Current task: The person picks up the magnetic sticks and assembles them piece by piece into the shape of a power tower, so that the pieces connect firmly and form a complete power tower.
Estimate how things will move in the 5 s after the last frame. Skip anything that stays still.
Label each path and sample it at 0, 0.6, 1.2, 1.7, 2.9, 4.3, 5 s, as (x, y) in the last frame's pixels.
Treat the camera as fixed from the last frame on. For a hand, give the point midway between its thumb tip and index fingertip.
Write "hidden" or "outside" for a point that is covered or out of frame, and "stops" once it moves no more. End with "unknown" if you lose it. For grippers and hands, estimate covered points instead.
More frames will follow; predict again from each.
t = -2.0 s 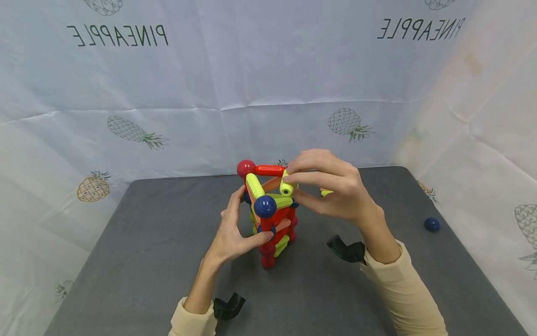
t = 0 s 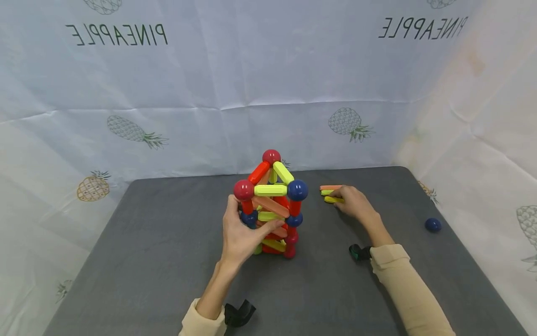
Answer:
short lime green magnetic stick: (284, 173) (284, 173) (283, 174) (283, 174) (283, 171) (267, 172) (267, 173)
long yellow magnetic stick: (333, 200) (320, 149) (279, 154) (285, 151) (290, 156) (278, 143) (277, 143)
long lime green magnetic stick: (328, 192) (328, 192) hidden hidden (331, 196) (338, 141) (296, 157)
right hand: (334, 202) (318, 153) (279, 157) (286, 152) (333, 198) (337, 139) (297, 162)

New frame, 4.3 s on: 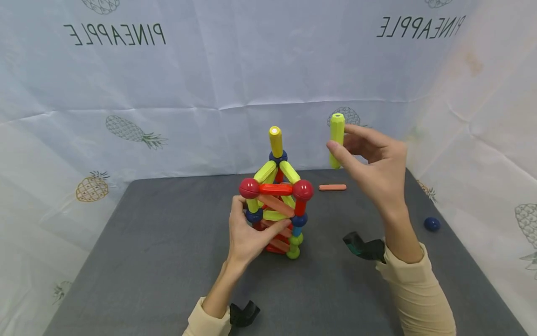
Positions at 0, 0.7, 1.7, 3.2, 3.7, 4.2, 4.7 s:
short lime green magnetic stick: (265, 172) (265, 173) (265, 173) (276, 191) (285, 191) stops
long yellow magnetic stick: (276, 142) (275, 142) (275, 142) (266, 157) (271, 161) stops
long lime green magnetic stick: (336, 140) (295, 157) (291, 158) (287, 144) (285, 141) stops
long salmon orange magnetic stick: (332, 188) (332, 188) (332, 188) (336, 156) (323, 147) (301, 157) (297, 157)
left hand: (270, 210) (272, 211) (270, 213) (277, 203) (281, 205) stops
right hand: (336, 138) (296, 161) (319, 143) (336, 156) (323, 143) (300, 156) (297, 157)

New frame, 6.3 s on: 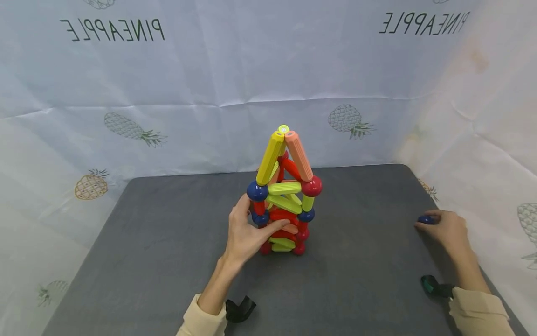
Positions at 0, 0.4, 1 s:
dark blue magnetic ball: (429, 220) (395, 176) (325, 113)
right hand: (426, 220) (395, 176) (321, 114)

